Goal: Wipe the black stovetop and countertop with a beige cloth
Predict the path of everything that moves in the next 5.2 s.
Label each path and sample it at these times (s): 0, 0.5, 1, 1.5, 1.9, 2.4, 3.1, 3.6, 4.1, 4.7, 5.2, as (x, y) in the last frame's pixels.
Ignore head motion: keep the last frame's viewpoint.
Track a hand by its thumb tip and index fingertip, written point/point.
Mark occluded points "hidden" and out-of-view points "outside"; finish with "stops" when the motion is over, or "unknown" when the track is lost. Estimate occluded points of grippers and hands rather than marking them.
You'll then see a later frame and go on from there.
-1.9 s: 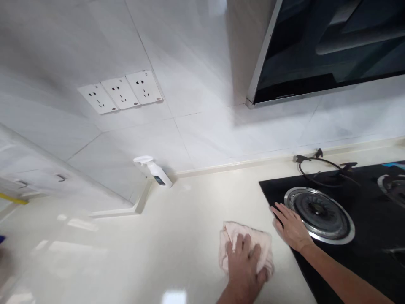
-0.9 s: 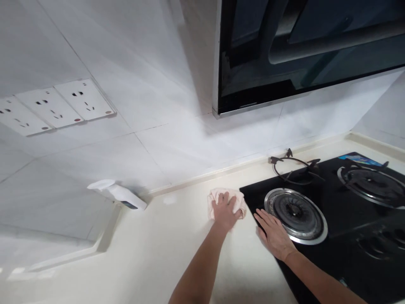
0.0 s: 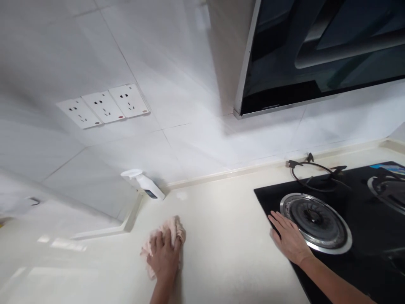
beige cloth: (163, 245) (231, 257) (200, 286) (209, 206) (253, 237) (240, 285) (183, 217) (170, 278) (204, 267) (245, 228) (246, 236)
left hand: (173, 238)/(168, 230) (248, 276)/(241, 253) (209, 297)/(208, 274) (221, 205)/(216, 196) (272, 258)/(268, 235) outside/(252, 292) (192, 215)/(188, 207) (179, 275)/(176, 261) (216, 273)/(214, 255) (259, 246)/(257, 231) (186, 277)/(182, 261)

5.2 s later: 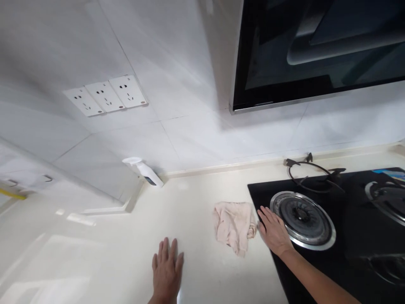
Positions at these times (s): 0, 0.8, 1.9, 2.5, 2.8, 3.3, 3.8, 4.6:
beige cloth: (234, 225) (234, 225) (242, 223) (275, 265) (262, 235) (245, 190) (230, 196) (251, 188)
left hand: (176, 255)/(174, 241) (212, 244)/(208, 229) stops
right hand: (261, 222)/(256, 209) (260, 222)/(256, 211) (232, 238)/(230, 221) (274, 271)/(265, 254) (252, 238)/(250, 223) (238, 188)/(243, 180) (228, 197)/(222, 189) (250, 194)/(250, 183)

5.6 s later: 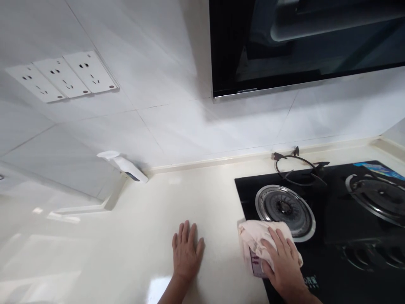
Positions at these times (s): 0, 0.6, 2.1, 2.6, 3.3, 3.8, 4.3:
beige cloth: (267, 246) (237, 207) (240, 255) (290, 251) (272, 240) (241, 213) (240, 191)
right hand: (266, 257)/(261, 242) (230, 216)/(231, 203) (254, 269)/(241, 254) (303, 262)/(297, 249) (270, 247)/(269, 238) (236, 220)/(236, 210) (237, 195)/(238, 186)

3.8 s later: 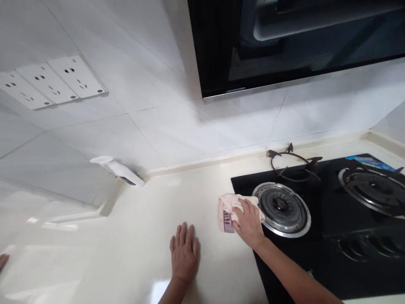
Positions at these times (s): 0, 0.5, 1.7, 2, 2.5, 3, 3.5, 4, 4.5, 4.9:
beige cloth: (238, 212) (237, 191) (241, 203) (230, 188) (212, 220) (218, 206) (217, 202) (224, 240) (232, 231) (233, 230)
right hand: (234, 219)/(233, 210) (234, 194)/(235, 185) (239, 207)/(239, 197) (223, 193)/(225, 183) (209, 230)/(208, 217) (214, 211)/(214, 201) (214, 209)/(214, 199) (232, 249)/(222, 239) (238, 220)/(236, 213) (220, 249)/(215, 230)

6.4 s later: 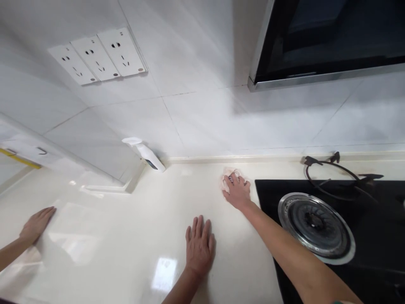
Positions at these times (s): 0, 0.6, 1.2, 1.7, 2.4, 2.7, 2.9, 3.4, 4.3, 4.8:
beige cloth: (234, 183) (220, 189) (244, 222) (243, 246) (243, 246) (244, 245) (243, 242) (222, 216) (229, 208) (232, 204)
left hand: (208, 236)/(209, 221) (208, 236)/(209, 221) (208, 235)/(208, 221) (208, 235)/(208, 221) (206, 234)/(208, 221) (226, 235)/(227, 220) (266, 267)/(268, 247) (234, 226)/(227, 207) unknown
right hand: (224, 190)/(225, 177) (215, 200)/(211, 186) (239, 239)/(234, 221) (262, 218)/(257, 210) (260, 212)/(263, 203) stops

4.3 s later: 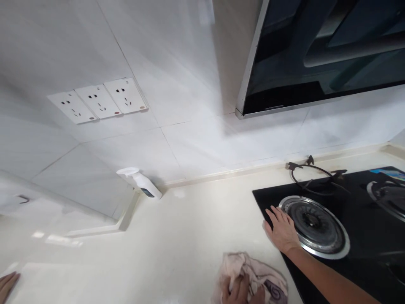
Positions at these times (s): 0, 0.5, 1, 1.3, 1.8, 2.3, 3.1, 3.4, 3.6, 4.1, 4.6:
beige cloth: (235, 224) (238, 219) (184, 216) (171, 240) (212, 244) (211, 276) (241, 280) outside outside (158, 302) (243, 288)

